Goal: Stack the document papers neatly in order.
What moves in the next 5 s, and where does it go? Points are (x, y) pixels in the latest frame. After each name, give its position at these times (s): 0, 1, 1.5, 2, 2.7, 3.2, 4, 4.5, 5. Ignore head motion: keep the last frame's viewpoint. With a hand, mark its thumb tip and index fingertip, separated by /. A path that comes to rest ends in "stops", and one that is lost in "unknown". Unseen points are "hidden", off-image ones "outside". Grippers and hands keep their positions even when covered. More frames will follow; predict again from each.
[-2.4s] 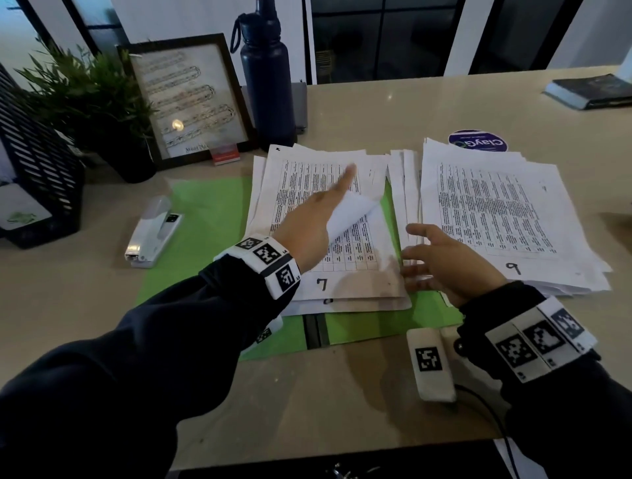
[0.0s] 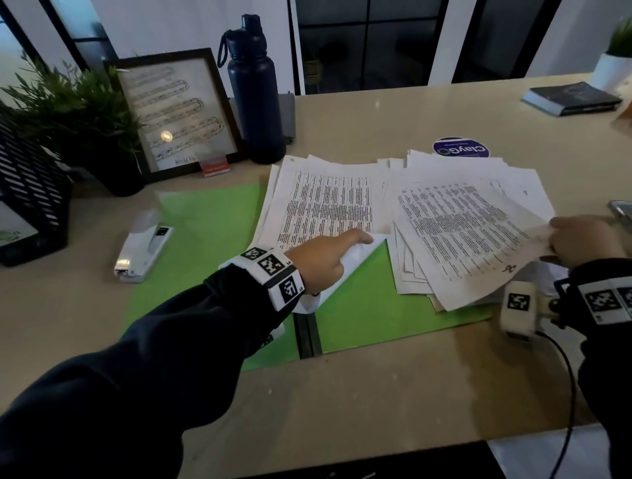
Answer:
printed sheet numbered 1: (326, 205) (328, 215) (323, 211) (329, 214) (316, 189) (315, 174) (333, 203) (318, 205) (323, 203)
printed sheet numbered 7: hidden hidden hidden hidden (335, 235) (400, 185) (474, 219) stops
left hand: (336, 257)/(368, 238) (340, 292)/(354, 243) (362, 294)/(356, 223) (297, 234)/(299, 207) (297, 201)/(297, 213) (281, 189)/(280, 188) (333, 227)/(336, 231) (347, 278)/(348, 217) (351, 235)/(334, 259)
right hand: (552, 240)/(550, 226) (395, 270)/(380, 238) (376, 256)/(383, 221) (373, 260)/(381, 232) (374, 274)/(353, 258) (479, 215)/(442, 194) (367, 201)/(353, 219) (367, 231)/(347, 232) (360, 231)/(342, 234)

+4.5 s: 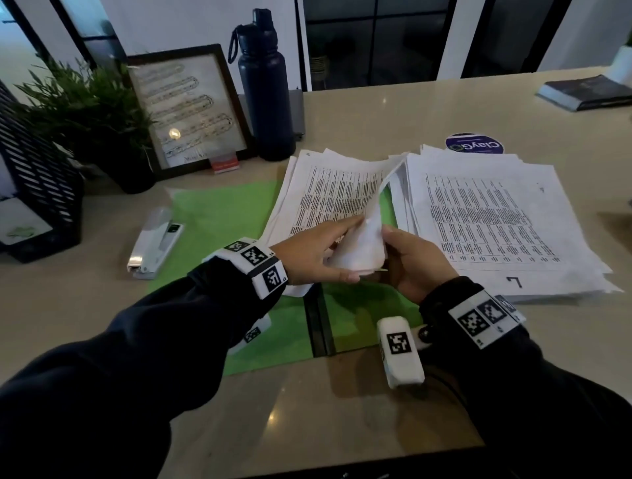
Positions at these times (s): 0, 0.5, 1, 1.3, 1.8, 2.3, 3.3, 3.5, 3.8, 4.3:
printed sheet numbered 1: (331, 202) (337, 201) (319, 173) (333, 176) (338, 185) (344, 189) (325, 203) (326, 205) (328, 210) (327, 172)
printed sheet numbered 6: hidden hidden (344, 228) (368, 216) (495, 220) stops
left hand: (360, 276)/(361, 215) (366, 233)/(346, 257) (282, 175)/(282, 181) (287, 176)/(283, 177) (296, 184)/(294, 182) (312, 188)/(316, 190) (341, 261)/(369, 227) (360, 279)/(365, 225) (367, 295)/(362, 250) (294, 177)/(297, 206)
right hand: (381, 229)/(359, 230) (374, 229)/(355, 231) (390, 272)/(374, 260) (438, 240)/(428, 217) (579, 261)/(574, 238) (479, 199)/(484, 206) (362, 260)/(353, 262) (360, 262)/(351, 261) (358, 264)/(353, 259) (393, 263)/(369, 256)

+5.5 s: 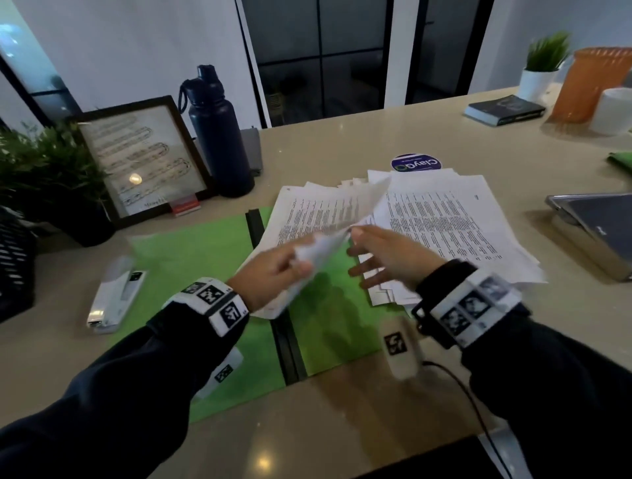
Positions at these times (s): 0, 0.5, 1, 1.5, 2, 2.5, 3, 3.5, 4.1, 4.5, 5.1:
printed sheet numbered 1: (316, 222) (285, 239) (286, 241) (285, 239) (267, 219) (270, 235) (268, 236) (256, 201) (269, 211) (270, 219) (263, 231)
printed sheet numbered 4: hidden hidden hidden hidden (303, 244) (317, 263) (322, 266) (304, 236) (435, 227) (447, 228) (448, 230)
left hand: (325, 256)/(311, 241) (295, 286)/(329, 263) (299, 299)/(303, 267) (317, 289)/(303, 238) (255, 237)/(239, 181) (306, 289)/(307, 264) (315, 306)/(306, 272) (261, 244)/(267, 211) (263, 253)/(277, 219) (270, 259)/(285, 226) (298, 279)/(303, 246)
right hand: (351, 232)/(344, 237) (339, 287)/(328, 254) (362, 273)/(347, 246) (338, 277)/(323, 251) (352, 295)/(348, 233) (345, 288)/(343, 247) (325, 270)/(323, 272) (346, 249)/(350, 255) (516, 243)/(513, 243) (508, 245)/(511, 239) (337, 261)/(336, 267)

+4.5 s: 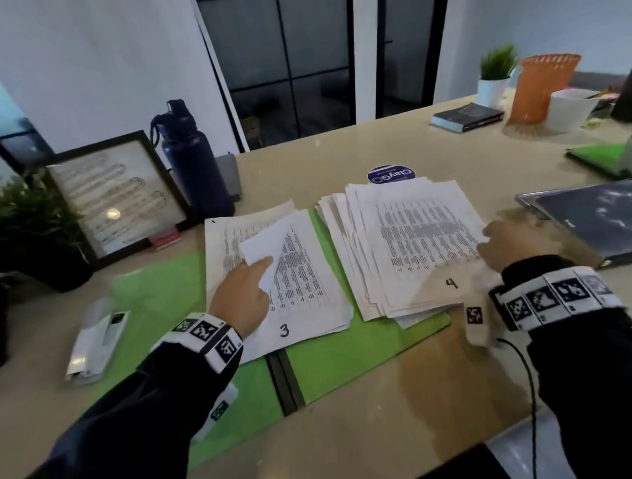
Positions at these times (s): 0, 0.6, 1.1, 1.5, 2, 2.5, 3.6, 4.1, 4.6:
printed sheet numbered 1: (252, 245) (249, 257) (251, 257) (245, 234) (261, 247) (260, 246) (258, 230) (253, 247) (281, 279)
printed sheet numbered 3: (293, 277) (293, 277) (292, 284) (355, 187) (427, 231) (429, 231) (429, 231) hidden hidden
printed sheet numbered 2: hidden hidden hidden (294, 277) (294, 277) (294, 277) (354, 201) (414, 234) (414, 234)
left hand: (256, 286)/(269, 251) (287, 303)/(288, 269) (283, 293)/(283, 259) (245, 280)/(264, 253) (252, 278)/(270, 253) (257, 277)/(277, 246) (249, 272)/(243, 228) (271, 283)/(291, 241) (270, 299)/(290, 303)
right hand: (486, 246)/(488, 239) (324, 280)/(324, 286) (325, 292)/(306, 284) (440, 230)/(405, 206) (511, 247)/(496, 234) (330, 280)/(329, 272) (421, 215)/(416, 201) (489, 240)/(501, 215) (330, 288)/(332, 257)

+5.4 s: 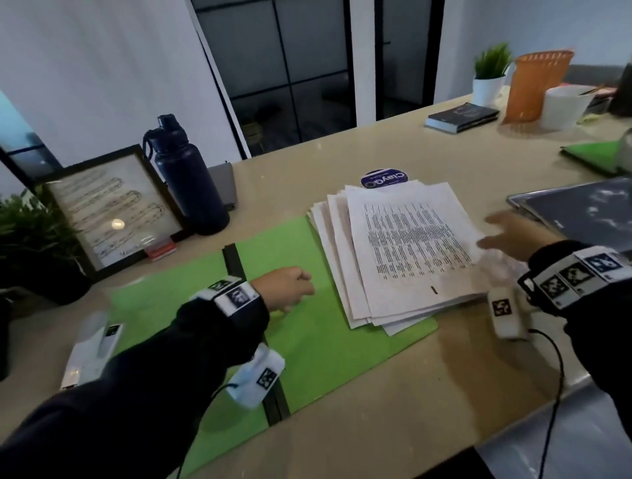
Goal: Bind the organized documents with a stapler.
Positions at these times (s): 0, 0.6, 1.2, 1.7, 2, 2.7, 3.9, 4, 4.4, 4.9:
stack of printed papers: (407, 244) (414, 230) (398, 232) (400, 230) (396, 193) (228, 146) (212, 194) (188, 160) (179, 157) (262, 293)
left hand: (314, 285)/(311, 278) (350, 256)/(334, 257) (355, 260)/(341, 252) (352, 263)/(335, 256) (328, 261)/(323, 224) (216, 236)/(211, 233) (164, 169)/(157, 172) (137, 155)/(127, 161) (156, 209)/(160, 207) (187, 304)/(187, 318)
right hand: (477, 245)/(488, 228) (450, 245)/(461, 250) (434, 254)/(443, 253) (425, 256)/(436, 256) (432, 240)/(429, 228) (320, 215)/(313, 198) (283, 148)/(289, 128) (295, 159)/(305, 144) (306, 216)/(305, 214) (368, 282)/(371, 272)

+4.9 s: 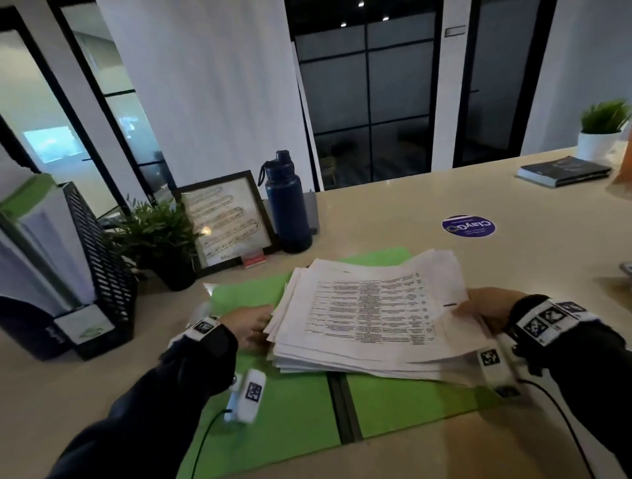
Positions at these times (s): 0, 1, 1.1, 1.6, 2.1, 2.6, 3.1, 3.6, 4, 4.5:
stack of printed papers: (370, 311) (355, 333) (352, 332) (350, 317) (334, 254) (335, 267) (335, 262) (331, 260) (329, 262) (315, 272)
left hand: (278, 310)/(276, 323) (255, 349)/(254, 355) (268, 322)/(261, 341) (283, 312)/(263, 311) (262, 237)/(257, 238) (264, 252)/(251, 238) (256, 233)/(240, 208) (253, 231)/(252, 215) (258, 234)/(255, 234) (279, 274)/(244, 235)
right hand: (449, 325)/(451, 316) (461, 314)/(460, 319) (444, 309)/(451, 314) (446, 318)/(433, 309) (428, 255)/(410, 240) (415, 250)/(420, 231) (419, 213)/(427, 205) (415, 219)/(401, 190) (366, 228)/(359, 194) (305, 232)/(296, 236)

